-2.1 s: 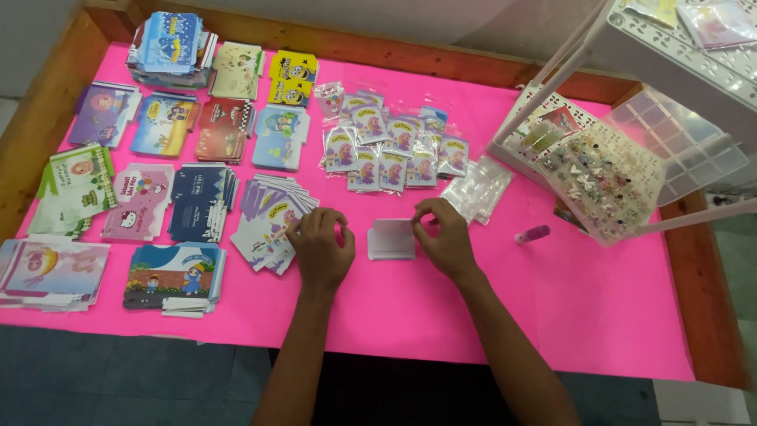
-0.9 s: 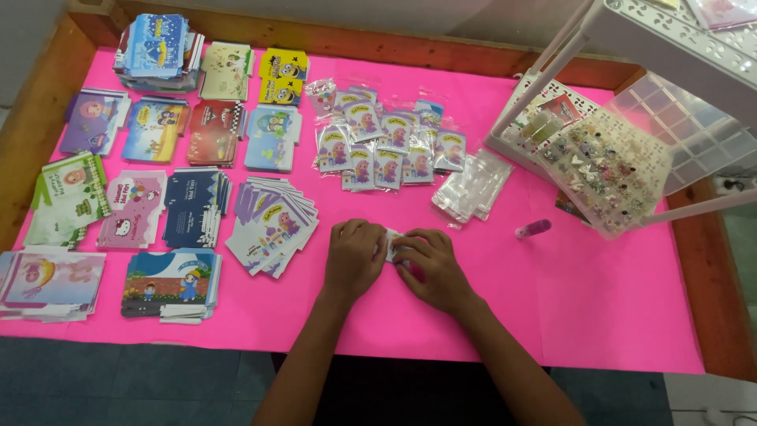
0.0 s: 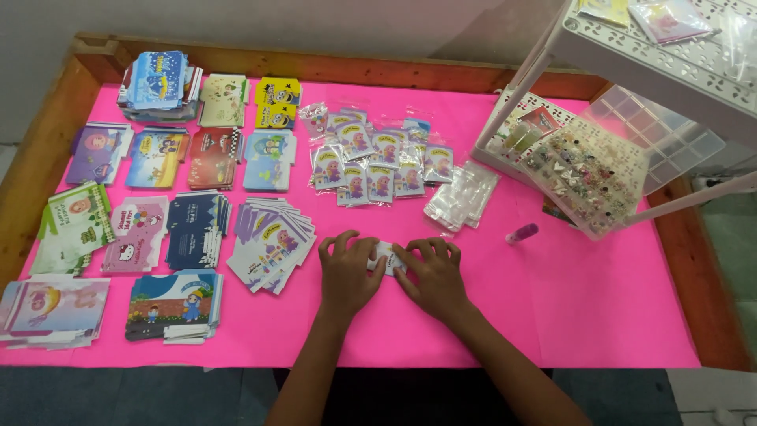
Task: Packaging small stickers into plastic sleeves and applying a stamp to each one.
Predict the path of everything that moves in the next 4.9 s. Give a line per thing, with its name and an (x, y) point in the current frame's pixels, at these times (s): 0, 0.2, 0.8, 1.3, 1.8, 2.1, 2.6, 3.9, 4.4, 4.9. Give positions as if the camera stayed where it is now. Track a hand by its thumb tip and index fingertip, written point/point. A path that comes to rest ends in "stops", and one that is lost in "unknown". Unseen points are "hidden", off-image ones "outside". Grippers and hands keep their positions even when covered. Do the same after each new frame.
small folded purple and white cartoon card: (384, 257) (384, 256) (379, 255) (373, 255) (367, 255) (391, 259) (390, 260) (383, 257) (389, 263) (388, 262)
left hand: (380, 258)/(377, 246) (381, 257)/(375, 245) (376, 260)/(374, 238) (332, 258)/(343, 237) (335, 250)/(344, 238) (379, 257)/(383, 248) (375, 258)/(381, 250) (362, 264)/(373, 241) (429, 217)/(440, 211) (432, 213)/(436, 211)
right hand: (397, 270)/(394, 248) (397, 272)/(395, 248) (386, 252)/(382, 243) (357, 257)/(356, 249) (365, 246)/(366, 243) (442, 245)/(444, 242) (483, 259)/(481, 252) (394, 260)/(394, 246) stops

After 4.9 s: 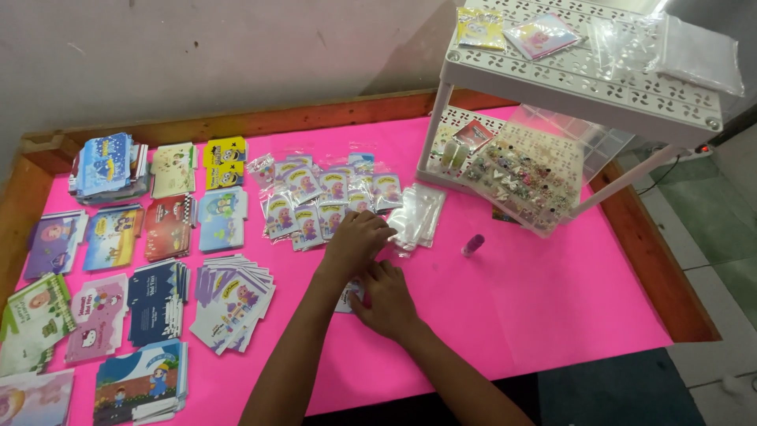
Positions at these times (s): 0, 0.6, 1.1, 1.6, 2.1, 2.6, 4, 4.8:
small folded purple and white cartoon card: (349, 297) (349, 298) (345, 297) (345, 297) (343, 296) (342, 296) (345, 293) (369, 266)
left hand: (386, 240)/(389, 237) (389, 235)/(389, 234) (385, 236)/(383, 235) (391, 232)/(388, 236) (388, 238)/(393, 233) (377, 234)/(388, 232) (297, 263)/(276, 244) (317, 271)/(300, 258)
right hand: (349, 295)/(355, 279) (349, 296)/(356, 284) (348, 296)/(360, 287) (350, 295)/(360, 285) (349, 294)/(356, 284) (352, 295)/(352, 280) (359, 293)/(359, 280) (386, 267)/(386, 266)

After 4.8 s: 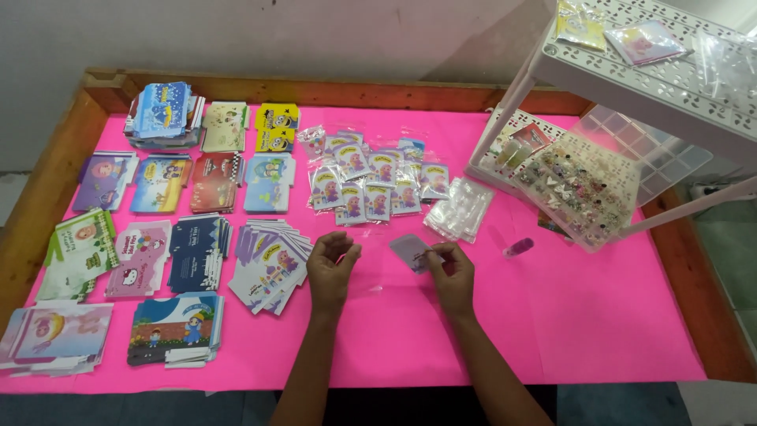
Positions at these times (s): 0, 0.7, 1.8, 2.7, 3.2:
small folded purple and white cartoon card: (410, 252) (394, 259) (416, 230) (405, 239) (396, 262)
clear plastic sleeve: (367, 265) (387, 277) stops
left hand: (360, 248)/(344, 233) (387, 258)/(375, 241) (392, 260)/(390, 252) stops
right hand: (428, 256)/(428, 254) (401, 258)/(417, 236) (425, 232)/(428, 225) (412, 240)/(417, 235) (403, 249)/(401, 240)

